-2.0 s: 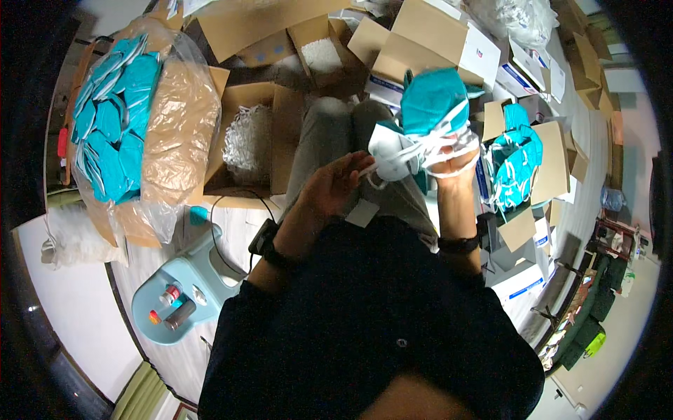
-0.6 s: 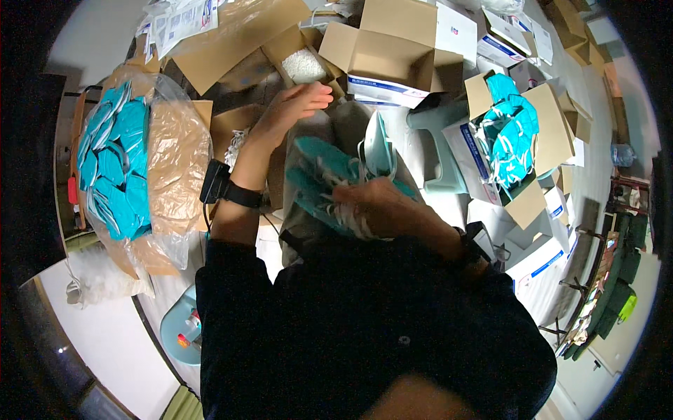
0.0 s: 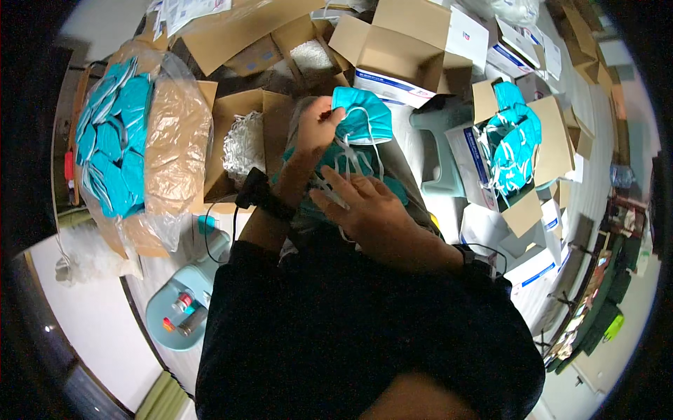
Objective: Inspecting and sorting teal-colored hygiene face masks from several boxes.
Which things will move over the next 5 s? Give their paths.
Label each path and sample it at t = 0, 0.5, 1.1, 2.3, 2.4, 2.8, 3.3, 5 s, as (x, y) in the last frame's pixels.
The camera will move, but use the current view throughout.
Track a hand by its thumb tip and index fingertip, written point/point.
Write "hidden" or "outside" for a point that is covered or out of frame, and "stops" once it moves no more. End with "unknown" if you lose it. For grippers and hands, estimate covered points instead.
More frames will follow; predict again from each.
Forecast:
teal face mask: (362, 115) (350, 113) (342, 118) (322, 87) (318, 91) (319, 111) (344, 117) (326, 95)
left hand: (344, 110)/(341, 103) (358, 108)/(356, 106) (370, 133)/(368, 130) (347, 116)/(337, 104) (345, 116)/(335, 105) (343, 132)/(331, 117) (354, 144)/(338, 120) (326, 126)/(323, 119)
right hand: (344, 221)/(322, 193) (366, 129)/(371, 118) (368, 127)/(366, 125) (371, 121)/(369, 127) (361, 130)/(364, 129) (419, 101)/(422, 102) (364, 138)/(361, 140) (331, 150)/(332, 146)

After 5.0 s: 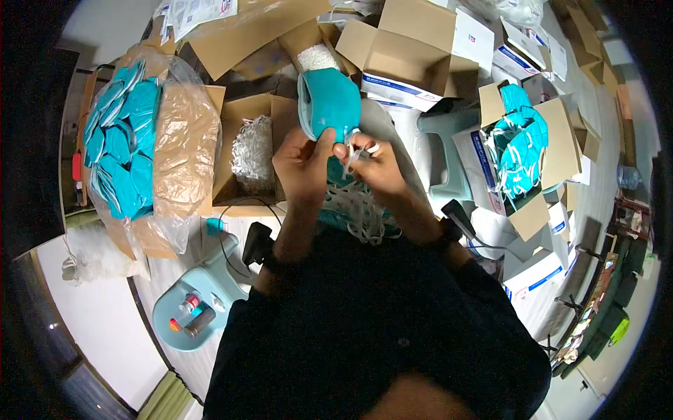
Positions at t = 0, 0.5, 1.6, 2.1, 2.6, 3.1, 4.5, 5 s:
teal face mask: (329, 103) (240, 118) (327, 217) (317, 223) (330, 215) (313, 208) (280, 163) (285, 161)
teal face mask: hidden hidden (345, 142) (319, 127) (318, 140) (318, 121) (297, 108) (302, 116)
left hand: (331, 132)/(329, 125) (239, 129)/(238, 129) (357, 166)/(345, 159) (313, 162)/(312, 160) (322, 165)/(319, 164) (312, 149)/(316, 143) (262, 126)/(264, 122) (279, 135)/(281, 130)
right hand: (337, 156)/(337, 152) (400, 152)/(392, 160) (356, 155)/(356, 158) (366, 133)/(365, 132) (343, 146)/(343, 146) (351, 154)/(340, 136) (340, 159)/(336, 135) (321, 159)/(325, 162)

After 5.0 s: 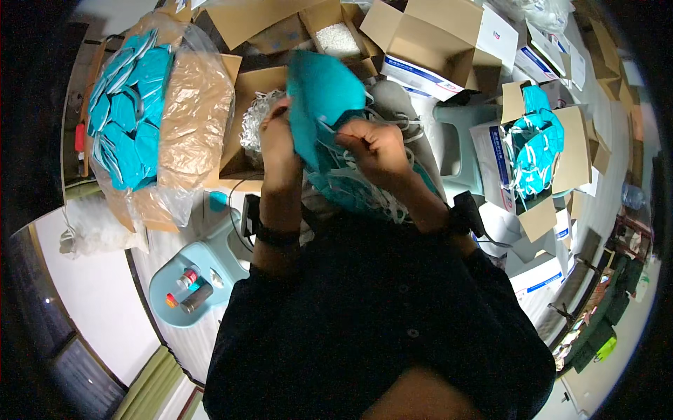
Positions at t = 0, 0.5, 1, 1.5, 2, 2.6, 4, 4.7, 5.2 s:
teal face mask: (305, 134) (254, 120) (311, 185) (334, 191) (340, 177) (314, 184) (350, 172) (227, 137) (294, 213)
teal face mask: (328, 89) (266, 107) hidden hidden hidden hidden hidden hidden hidden
teal face mask: hidden hidden (336, 133) (354, 116) (326, 86) (345, 103) (327, 82) (214, 99) hidden
left hand: (301, 106)/(304, 102) (234, 88)/(252, 92) (326, 141)/(320, 141) (342, 138)/(334, 139) (330, 113)/(333, 119) (320, 119)/(326, 124) (325, 113)/(323, 112) (204, 109)/(215, 113) (320, 156)/(318, 150)
right hand: (344, 135)/(348, 138) (390, 134)/(392, 134) (352, 141)/(349, 132) (397, 104)/(394, 99) (354, 117)/(358, 107) (381, 106)/(383, 95) (350, 112)/(341, 110) (369, 141)/(366, 138) (354, 165)/(353, 156)

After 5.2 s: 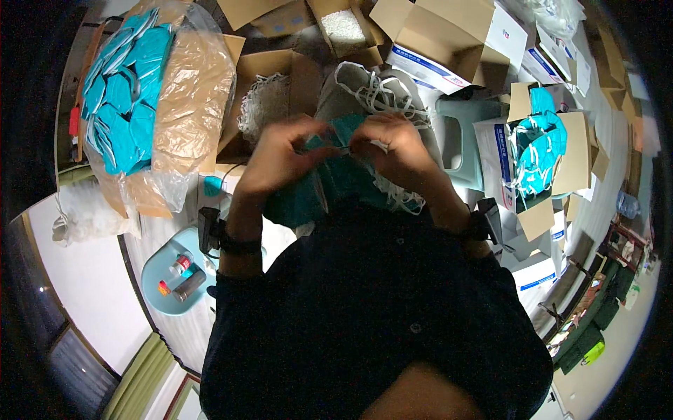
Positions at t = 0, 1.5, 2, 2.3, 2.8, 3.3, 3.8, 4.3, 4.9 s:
teal face mask: (297, 202) (341, 167) (344, 170) (343, 150) (302, 135) (330, 170) (271, 140) (258, 128) (299, 164)
teal face mask: (343, 136) (368, 108) (364, 128) (367, 110) (326, 88) (354, 147) (311, 109) (297, 103) hidden
left hand: (326, 142)/(324, 137) (336, 108)/(339, 99) (351, 113)/(350, 103) (336, 97)/(332, 90) (287, 85)/(289, 75) (319, 118)/(335, 115) (259, 88)/(268, 96) (249, 92)/(246, 90) (307, 109)/(313, 106)
right hand: (360, 154)/(360, 144) (393, 100)/(395, 95) (380, 126)/(383, 126) (392, 135)/(395, 141) (411, 139)/(407, 136) (361, 135)/(353, 121) (384, 135)/(380, 119) (381, 140)/(381, 141) (355, 138)/(353, 117)

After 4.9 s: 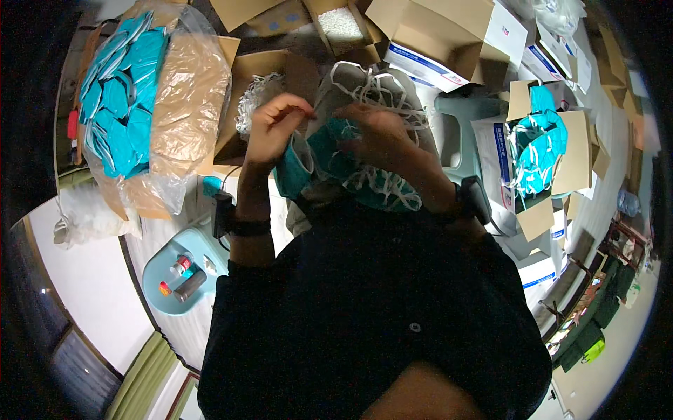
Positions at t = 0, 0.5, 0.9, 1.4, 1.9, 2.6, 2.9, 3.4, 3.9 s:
teal face mask: (294, 168) (321, 189) (336, 192) (328, 210) (336, 194) (305, 201) (327, 201) (334, 202) (333, 184)
teal face mask: (334, 142) (352, 122) (348, 110) (332, 110) (322, 107) (353, 122) (350, 113) (353, 116) (332, 92)
left hand: (302, 112)/(307, 109) (341, 136)/(332, 138) (347, 130)/(339, 132) (318, 141)/(320, 129) (331, 127)/(327, 116) (328, 135)/(330, 144) (340, 136)/(336, 134) (335, 139)/(331, 138) (324, 115)/(323, 113)
right hand: (351, 140)/(348, 119) (369, 135)/(370, 128) (364, 142)/(365, 135) (386, 128)/(382, 127) (353, 133)/(356, 127) (377, 115)/(375, 103) (372, 103)/(373, 96) (373, 110)/(376, 107) (342, 133)/(344, 128)

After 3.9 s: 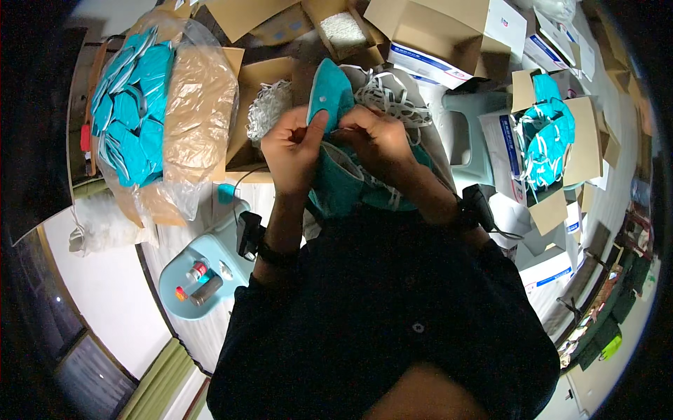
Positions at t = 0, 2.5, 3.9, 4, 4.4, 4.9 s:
teal face mask: (336, 184) (288, 205) (328, 189) (328, 186) (263, 160) (281, 183)
teal face mask: hidden (331, 120) (327, 92) (325, 91) (246, 95) hidden
left hand: (323, 117)/(323, 116) (297, 128)/(319, 133) (316, 124)/(322, 119) (309, 121)/(312, 114) (228, 118)/(229, 111) (260, 138)/(267, 151)
right hand: (343, 134)/(345, 129) (380, 115)/(373, 90) (356, 134)/(344, 125) (359, 136)/(350, 131) (396, 117)/(388, 102) (367, 178)/(368, 169)

